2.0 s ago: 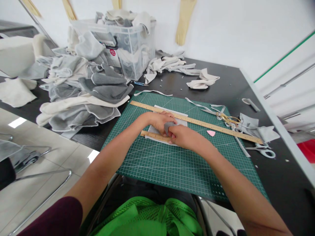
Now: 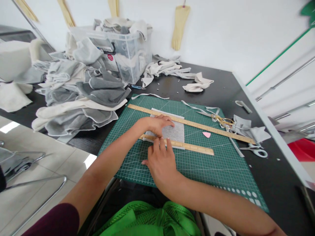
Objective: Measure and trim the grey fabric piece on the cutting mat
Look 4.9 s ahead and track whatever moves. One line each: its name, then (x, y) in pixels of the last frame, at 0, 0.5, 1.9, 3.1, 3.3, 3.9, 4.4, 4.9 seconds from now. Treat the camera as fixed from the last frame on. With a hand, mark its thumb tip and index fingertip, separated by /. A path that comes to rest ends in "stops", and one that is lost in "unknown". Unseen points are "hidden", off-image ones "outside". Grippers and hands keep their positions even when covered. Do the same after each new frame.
short wooden ruler: (176, 144) (178, 145) (172, 144) (173, 148) (173, 149) stops
left hand: (161, 137)/(174, 127) (159, 138)/(170, 127) (175, 180)/(168, 147) (182, 177)/(172, 157) (182, 177)/(171, 157) (186, 190)/(175, 152) (186, 189)/(177, 156) (187, 191)/(177, 156)
right hand: (144, 161)/(151, 147) (140, 169)/(151, 145) (173, 145)/(172, 144) (174, 148)/(171, 147) (174, 150)/(172, 148) stops

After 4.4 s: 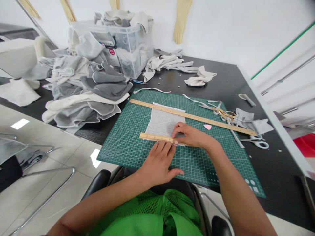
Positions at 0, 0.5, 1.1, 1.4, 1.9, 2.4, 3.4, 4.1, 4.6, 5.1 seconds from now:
left hand: (186, 174)/(177, 145) (186, 176)/(177, 146) (186, 176)/(177, 146) (185, 176)/(177, 146) (184, 170)/(173, 140) stops
right hand: (174, 142)/(173, 139) (174, 142)/(173, 140) (175, 142)/(173, 141) (175, 142)/(174, 141) (176, 142)/(173, 140) (178, 137)/(175, 138) (175, 141)/(174, 139) (175, 141)/(174, 139) (175, 141)/(174, 139) (182, 127)/(182, 131)

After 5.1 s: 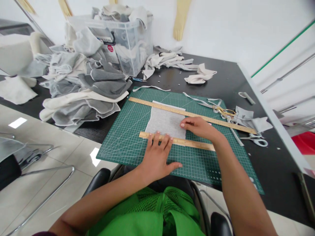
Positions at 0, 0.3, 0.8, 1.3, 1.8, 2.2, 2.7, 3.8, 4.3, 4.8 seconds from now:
long wooden ruler: (190, 114) (190, 114) (190, 114) (190, 114) (190, 114) (190, 114) (190, 114) (193, 112) (192, 112) (195, 107)
pink tailor's chalk: (210, 124) (210, 124) (199, 123) (189, 123) (181, 122) (176, 131) (173, 128) hidden hidden hidden
right hand: (182, 125)/(182, 129) (204, 113)/(206, 119) (200, 126)/(210, 126) (203, 127)/(210, 126) (179, 120)/(183, 122) (169, 134)/(171, 136) (171, 130)/(168, 130) (188, 115)/(187, 113) (185, 119)/(184, 114) (193, 113)/(193, 110)

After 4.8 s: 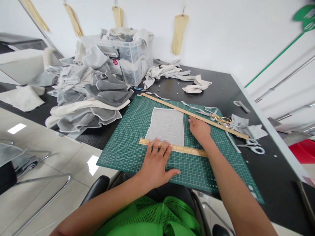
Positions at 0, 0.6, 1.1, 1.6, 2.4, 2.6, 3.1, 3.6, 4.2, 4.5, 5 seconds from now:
right hand: (191, 121)/(190, 118) (179, 134)/(181, 125) (179, 133)/(180, 123) (176, 140)/(177, 125) (187, 126)/(179, 119) (181, 127)/(174, 120) (182, 125)/(177, 120) (189, 123)/(185, 119) (179, 130)/(180, 124) stops

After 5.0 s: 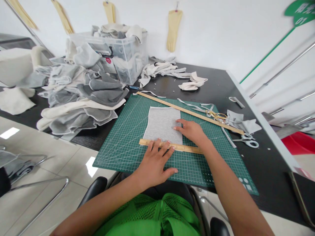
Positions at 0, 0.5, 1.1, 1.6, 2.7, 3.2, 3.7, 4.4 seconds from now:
left hand: (178, 171)/(175, 149) (179, 174)/(176, 150) (178, 174)/(172, 145) (175, 132)/(171, 124) (176, 129)/(181, 116) (169, 123)/(168, 113) (166, 130)/(170, 115) unknown
right hand: (175, 127)/(177, 122) (177, 124)/(179, 119) (172, 145)/(173, 140) (173, 148)/(174, 141) (173, 149)/(174, 139) (173, 148)/(174, 140) (178, 128)/(181, 132) (179, 148)/(182, 141)

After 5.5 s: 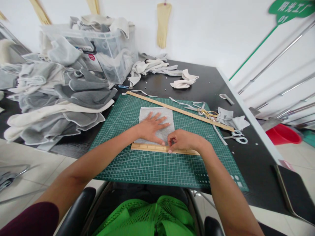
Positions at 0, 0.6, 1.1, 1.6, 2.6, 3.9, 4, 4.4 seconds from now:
short wooden ruler: (170, 149) (170, 150) (166, 149) (163, 147) (165, 145) (165, 140) (164, 141) (165, 146)
right hand: (170, 152)/(171, 148) (170, 152)/(171, 148) (165, 151)/(167, 149) (164, 146)/(164, 147) (165, 147)/(168, 144) (164, 139)/(165, 140) (163, 140)/(163, 140) (161, 144)/(161, 147)

